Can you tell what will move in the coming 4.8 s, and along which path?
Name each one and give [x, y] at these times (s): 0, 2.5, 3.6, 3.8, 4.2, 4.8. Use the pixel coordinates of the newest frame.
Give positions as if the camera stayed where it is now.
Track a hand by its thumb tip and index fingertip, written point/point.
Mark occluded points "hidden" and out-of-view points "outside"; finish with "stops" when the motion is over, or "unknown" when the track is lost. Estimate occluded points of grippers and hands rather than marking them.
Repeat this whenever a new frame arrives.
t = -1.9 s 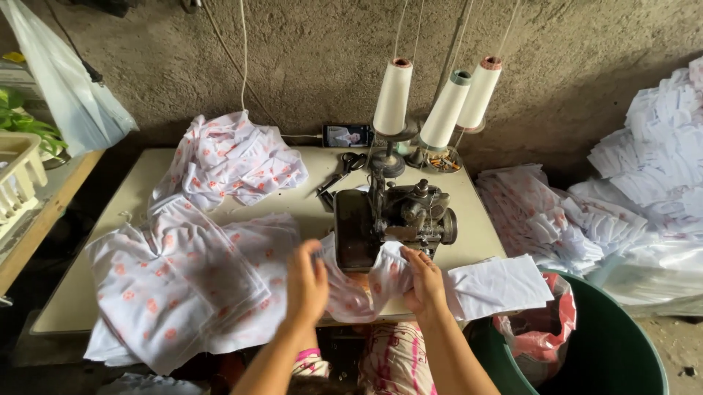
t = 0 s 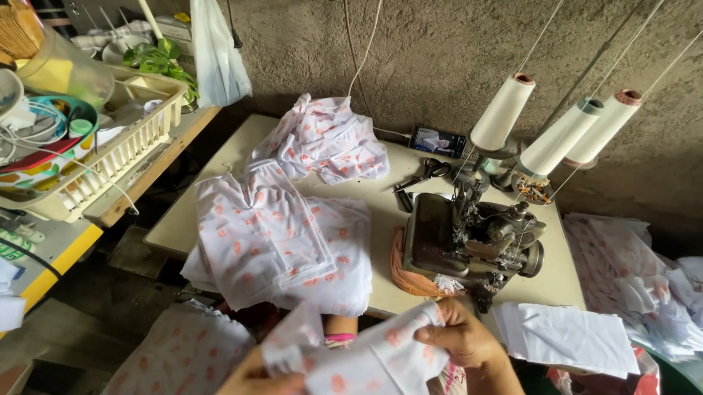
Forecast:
white baby pants with orange print: [357, 360] [265, 230] stops
white baby pants with orange print: hidden [382, 142] [528, 323] [488, 362] [473, 336] [434, 305]
left hand: [304, 376]/[310, 367] [396, 143]/[412, 135] outside [509, 301]/[570, 296] [549, 290]/[529, 274] [460, 251]/[458, 242]
right hand: [415, 334]/[409, 337] [482, 335]/[443, 326] [533, 284]/[523, 278] [539, 294]/[530, 299] [483, 318]/[501, 313] [453, 322]/[454, 321]

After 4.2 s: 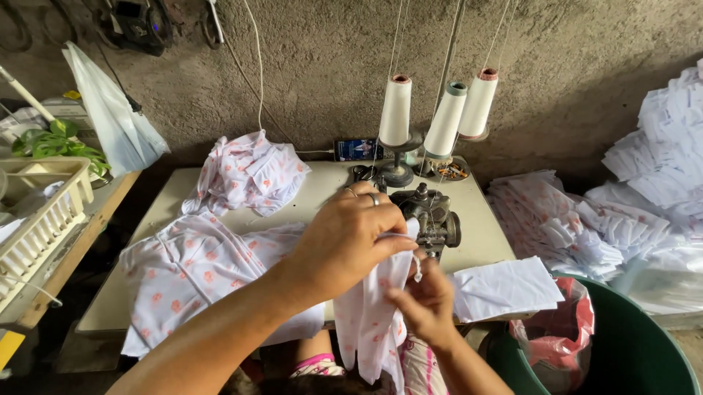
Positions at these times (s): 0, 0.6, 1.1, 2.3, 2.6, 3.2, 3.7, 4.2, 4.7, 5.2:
white baby pants with orange print: [373, 307] [349, 292] [356, 291] [377, 308] [373, 308] [367, 296] [366, 283] [363, 272] [365, 260] [363, 266]
left hand: [415, 247]/[396, 239] [343, 236]/[338, 229] [354, 222]/[352, 218] [382, 274]/[386, 242] [378, 259]/[384, 249] [385, 264]/[385, 243] [384, 265]/[385, 254] [380, 251]/[368, 228] [400, 334]/[382, 300] [337, 293]/[345, 292]
right hand: [387, 290]/[401, 280] [382, 304]/[384, 302] [386, 321]/[391, 323] [394, 349]/[397, 348] [386, 348]/[390, 349] [388, 318]/[392, 320] [385, 287]/[387, 291] [386, 279]/[393, 291] [401, 288]/[395, 300] [407, 285]/[398, 279]

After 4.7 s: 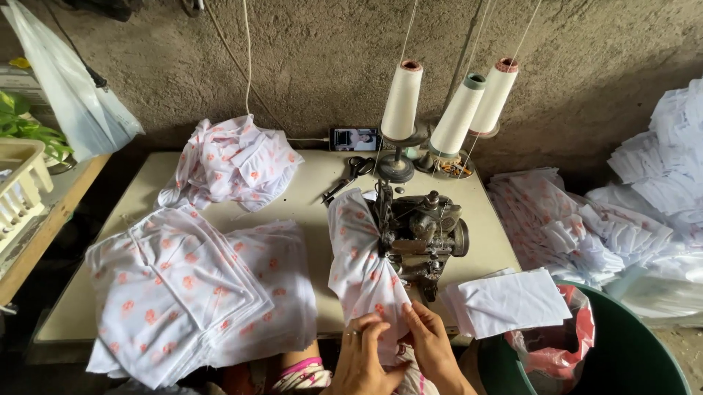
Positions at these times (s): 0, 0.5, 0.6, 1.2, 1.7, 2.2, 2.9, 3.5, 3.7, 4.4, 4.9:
white baby pants with orange print: [366, 274] [364, 283] [365, 278] [363, 271] [380, 295] [377, 289] [380, 289] [366, 286] [359, 287] [358, 273] [353, 268]
left hand: [404, 359]/[386, 324] [336, 316]/[343, 310] [369, 352]/[355, 332] [385, 349]/[378, 347] [413, 359]/[410, 356] [433, 369]/[430, 357] [362, 291]/[365, 300] [348, 286]/[378, 283] [347, 278]/[340, 270] [389, 279]/[381, 259] [392, 276]/[389, 259]
right hand: [404, 305]/[398, 319] [414, 307]/[402, 296] [388, 324]/[393, 315] [384, 325]/[391, 309] [434, 355]/[439, 358] [432, 373]/[440, 386] [469, 347]/[474, 331] [416, 358]/[414, 354] [399, 376]/[403, 370] [416, 377]/[414, 374] [394, 371]/[393, 369]

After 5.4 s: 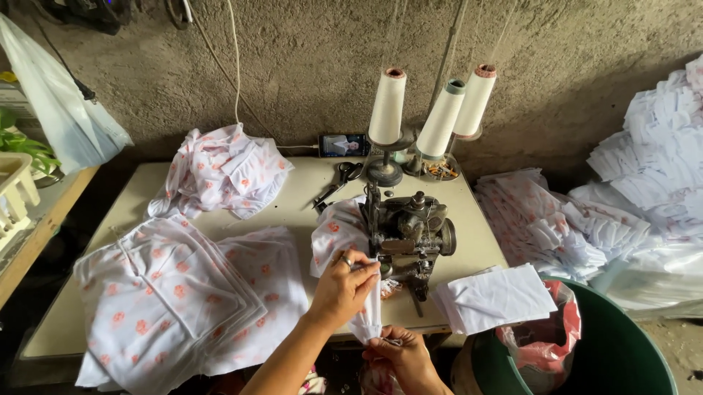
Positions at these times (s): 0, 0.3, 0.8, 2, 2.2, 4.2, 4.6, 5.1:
white baby pants with orange print: [346, 252] [344, 251] [341, 251] [340, 285] [354, 307] outside [161, 292] [142, 281]
left hand: [377, 277]/[378, 262] [380, 281]/[376, 262] [365, 260]/[371, 261] [314, 276]/[305, 266] [342, 322]/[336, 306] outside [74, 288]/[66, 268] [64, 319]/[55, 313]
right hand: [370, 339]/[376, 343] [372, 327]/[378, 326] [375, 300]/[379, 299] [385, 283]/[379, 290] [381, 285]/[374, 294] [391, 361]/[362, 358] [212, 215]/[211, 206] [202, 260]/[208, 236]

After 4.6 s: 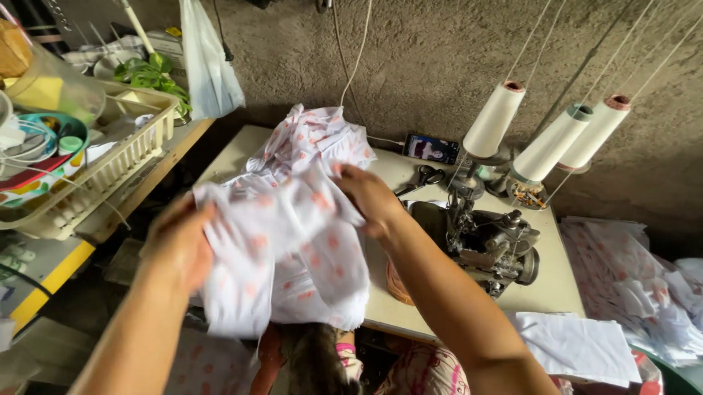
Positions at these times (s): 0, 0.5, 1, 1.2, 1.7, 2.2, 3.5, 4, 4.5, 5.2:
white baby pants with orange print: [264, 233] [238, 220] [244, 235] [243, 237] [246, 241] [247, 245] [256, 236] stops
white baby pants with orange print: hidden hidden hidden hidden hidden hidden [318, 147] [321, 143] [352, 158] [482, 362]
left hand: [213, 207]/[210, 190] [182, 233]/[177, 227] [212, 285]/[192, 280] [225, 296]/[219, 284] [228, 303]/[229, 297] [259, 308]/[249, 288] [274, 261]/[266, 271] [334, 154]/[332, 148] [362, 132]/[365, 124] [445, 299]/[451, 288]
right hand: [328, 177]/[325, 170] [293, 217]/[300, 198] [304, 261]/[310, 250] [311, 267]/[304, 257] [322, 256]/[318, 261] [318, 274]/[317, 272] [354, 308]/[333, 293] unknown

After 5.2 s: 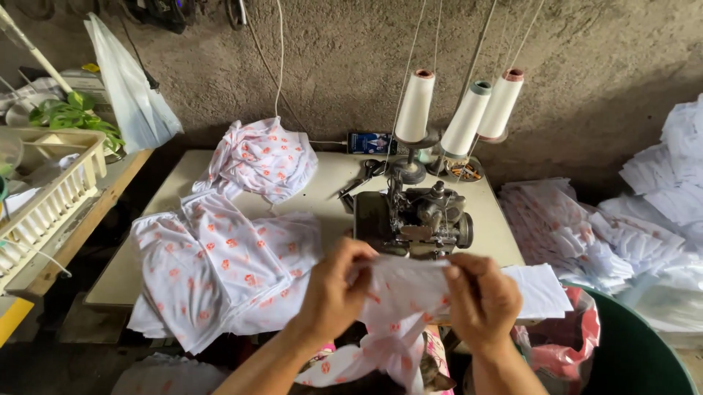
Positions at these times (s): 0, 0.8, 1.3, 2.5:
white baby pants with orange print: [393, 313] [377, 293] [371, 300] [329, 269]
left hand: [372, 271]/[373, 259] [366, 275]/[355, 263] [406, 225]/[381, 216] [342, 194]/[342, 191]
right hand: [450, 268]/[448, 270] [457, 191]/[444, 194] [400, 207]/[398, 211] [377, 306]/[379, 306]

